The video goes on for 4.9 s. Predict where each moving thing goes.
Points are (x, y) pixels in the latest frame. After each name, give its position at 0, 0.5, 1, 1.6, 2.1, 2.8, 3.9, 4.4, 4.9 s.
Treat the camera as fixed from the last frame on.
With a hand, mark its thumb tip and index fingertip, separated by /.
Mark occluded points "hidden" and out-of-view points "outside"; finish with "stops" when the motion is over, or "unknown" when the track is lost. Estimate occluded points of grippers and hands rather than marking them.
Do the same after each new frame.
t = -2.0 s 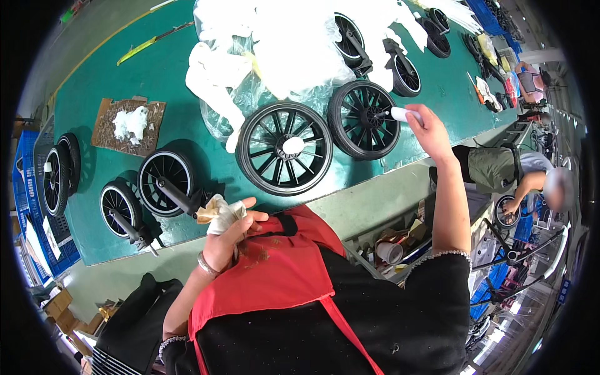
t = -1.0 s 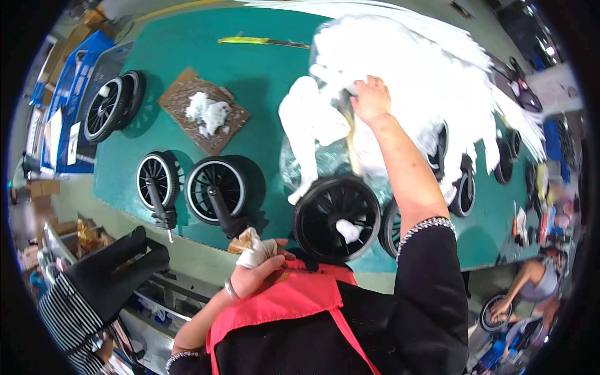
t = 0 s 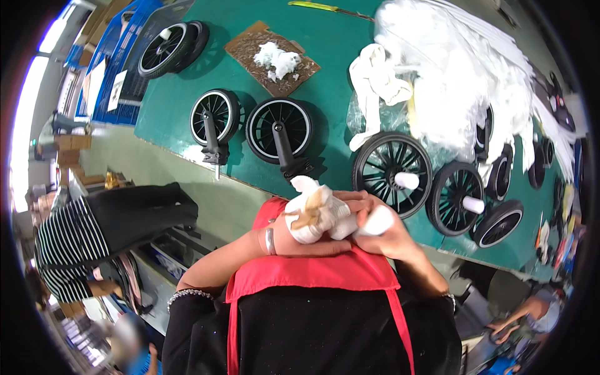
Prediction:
small caster wheel with fork: (279, 131) (286, 127) (287, 127) (283, 127) (284, 130) (284, 130) (281, 128) (206, 112) (192, 94)
small caster wheel with fork: (215, 117) (215, 117) (215, 117) (215, 117) (220, 116) (220, 118) (199, 133) (176, 120) (157, 111)
white foam sleeve: (345, 226) (319, 213) (310, 202) (295, 191) (208, 136) stops
white foam sleeve: (378, 221) (332, 230) (321, 218) (305, 204) (251, 206) (229, 191) (236, 165) (190, 171) (185, 160)
left hand: (348, 247)/(366, 203) (290, 171)/(306, 151) (293, 173)/(308, 148) (293, 167)/(308, 151) (225, 133)/(237, 112) (225, 128)/(241, 109) (190, 127)/(191, 113) (162, 139)/(155, 128) (189, 126)/(187, 115)
right hand: (358, 240)/(362, 224) (318, 223)/(328, 217) (307, 212)/(317, 205) (292, 198)/(300, 191) (244, 213)/(257, 201) (225, 191)/(230, 191) (287, 174)/(306, 143) (218, 146)/(216, 116) (328, 202)/(332, 198)

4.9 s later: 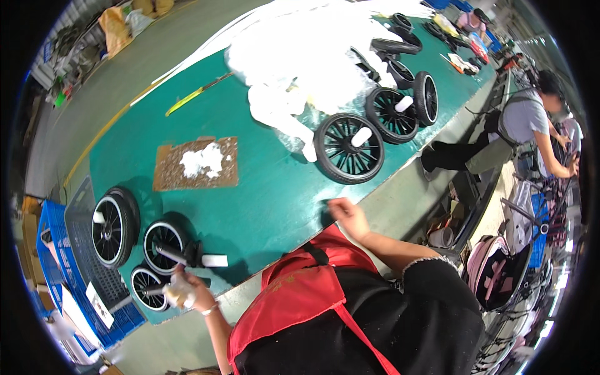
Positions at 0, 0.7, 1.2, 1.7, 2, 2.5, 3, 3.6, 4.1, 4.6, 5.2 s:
large black spoked wheel: (349, 147) (337, 158) (332, 162) (328, 177) (317, 185) (306, 180) (302, 190) (295, 215) (277, 283) outside outside
large black spoked wheel: (391, 114) (391, 116) (404, 107) (378, 146) (377, 156) (379, 153) (372, 158) (332, 185) (247, 300) outside outside
white foam sleeve: (404, 104) (400, 105) (411, 110) (375, 169) hidden hidden hidden hidden hidden hidden hidden
white foam sleeve: (361, 137) (343, 152) (347, 150) hidden hidden hidden (344, 146) (317, 161) (224, 318) outside hidden
white foam sleeve: (210, 302) (190, 291) stops
left hand: (187, 272)/(177, 266) (305, 189)/(284, 189) (302, 198)/(301, 202) (323, 192)/(324, 196) (326, 197)/(327, 196) (314, 195)/(320, 194) (309, 205)/(312, 204) (304, 207)/(310, 205) (264, 306)/(260, 291) outside outside
right hand: (332, 210)/(330, 205) (399, 139)/(400, 142) (423, 127)/(416, 119) (387, 187)/(389, 167) (384, 202)/(383, 184) (370, 219)/(377, 196) (370, 224)/(373, 205) (355, 231)/(352, 210) (328, 196)/(317, 191) (294, 254)/(286, 253) (295, 302)/(288, 300)

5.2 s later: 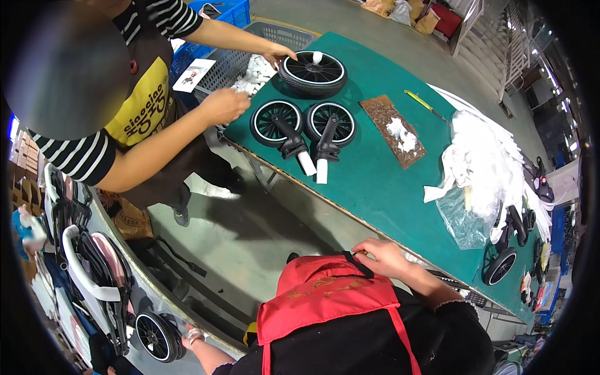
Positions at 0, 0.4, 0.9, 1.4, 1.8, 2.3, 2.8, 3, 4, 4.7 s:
large black spoked wheel: (500, 266) (500, 266) (500, 266) (498, 263) (508, 247) (440, 235) (379, 216) (372, 216) (356, 167) (386, 113)
large black spoked wheel: (517, 225) (517, 225) (517, 225) (517, 225) (517, 225) (524, 220) (446, 240) (441, 242) (431, 141) (442, 186)
left hand: (181, 335)/(186, 327) (153, 311)/(164, 305) (406, 245)/(402, 246) (490, 263)/(487, 254) (495, 241)/(492, 239) (417, 260)/(406, 252) (347, 229)/(346, 229) (342, 235)/(348, 238) (339, 195)/(356, 197) (365, 127)/(372, 133)
right hand: (360, 256)/(357, 250) (401, 262)/(399, 257) (455, 265)/(456, 261) (502, 279)/(497, 279) (522, 246)/(513, 244) (527, 234)/(525, 229) (459, 259)/(453, 258) (458, 256)/(457, 252) (444, 159)/(440, 157) (460, 206)/(455, 204)

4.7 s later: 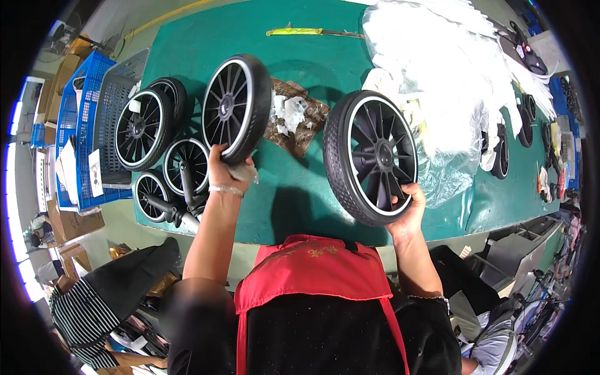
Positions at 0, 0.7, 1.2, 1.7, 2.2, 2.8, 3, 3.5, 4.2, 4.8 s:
large black spoked wheel: (235, 109) (194, 149) (214, 109) (199, 163) (269, 210) stops
large black spoked wheel: (371, 157) (369, 195) (394, 227) (346, 208) (363, 200) stops
small caster wheel with fork: (485, 124) (485, 124) (485, 124) (485, 124) (485, 124) (473, 116) (470, 115) (520, 116) (317, 51) (437, 83)
left hand: (223, 143)/(237, 142) (200, 183)/(218, 177) (207, 143)/(217, 141) (189, 203)/(196, 191) (257, 248)/(251, 235) (300, 259)/(295, 239) (355, 235)/(362, 214) (364, 247)/(376, 240) (296, 293)/(288, 282) (292, 275)/(293, 262)
right hand: (406, 185)/(398, 183) (405, 222)/(408, 206) (418, 261)/(425, 241) (366, 246)/(365, 239) (419, 181)/(414, 172) (470, 123)/(477, 111) (474, 121)/(478, 118) (519, 126)/(514, 107) (317, 68)/(330, 55) (445, 93)/(426, 86)

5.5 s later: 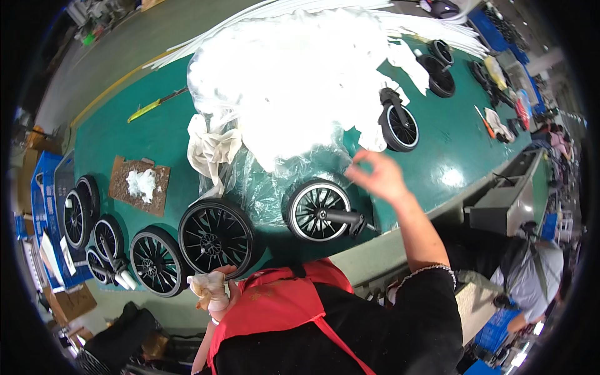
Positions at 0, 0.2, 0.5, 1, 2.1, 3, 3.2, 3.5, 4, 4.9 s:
small caster wheel with fork: (399, 127) (399, 125) (404, 131) (400, 135) (159, 159) (303, 215) (422, 195) (403, 185) (412, 173) (412, 173)
left hand: (228, 283)/(231, 272) (237, 286)/(237, 272) (237, 295)/(232, 282) (203, 300)/(196, 287) (171, 309)/(163, 298) (201, 288)/(196, 276) (213, 273)/(211, 262) (243, 194)/(239, 173) (273, 184)/(270, 167) (284, 130)/(282, 115)
right hand: (351, 174)/(359, 162) (380, 128)/(399, 104) (385, 126)/(409, 100) (390, 107)/(402, 95) (169, 176)/(165, 180) (307, 206)/(302, 177) (414, 173)/(423, 155) (405, 176)/(415, 162) (411, 156)/(416, 142) (303, 136)/(299, 132)

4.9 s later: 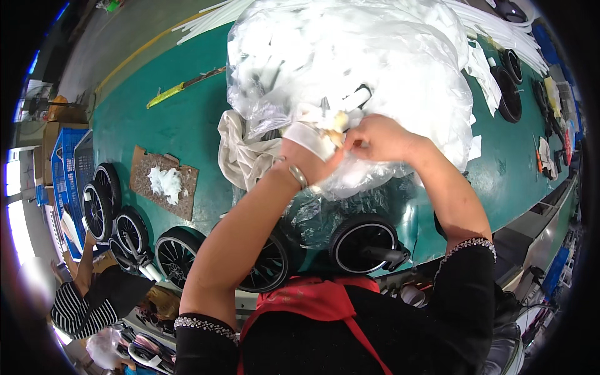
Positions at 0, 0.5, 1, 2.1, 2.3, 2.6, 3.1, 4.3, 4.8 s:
white foam sleeve: hidden hidden hidden (316, 297) (274, 355) (236, 297) (234, 273) stops
white foam sleeve: hidden hidden hidden (254, 326) (245, 348) (242, 342) (214, 318) (224, 321) hidden
white foam sleeve: hidden hidden hidden (239, 332) (234, 351) (235, 348) (222, 332) (216, 333) (243, 331)
left hand: (340, 149)/(338, 125) (327, 123)/(313, 105) (332, 112)/(307, 116) (251, 336)/(246, 315) (249, 360)/(246, 343) (247, 354)/(241, 336) (213, 327)/(218, 311) (206, 326)/(208, 320) (233, 327)/(227, 312)
right hand: (360, 153)/(355, 147) (356, 110)/(336, 100) (333, 114)/(331, 84) (320, 257)/(314, 258) (291, 351)/(275, 340) (261, 283)/(244, 275) (252, 260)/(245, 257) (228, 327)/(223, 318) (246, 287)/(234, 268)

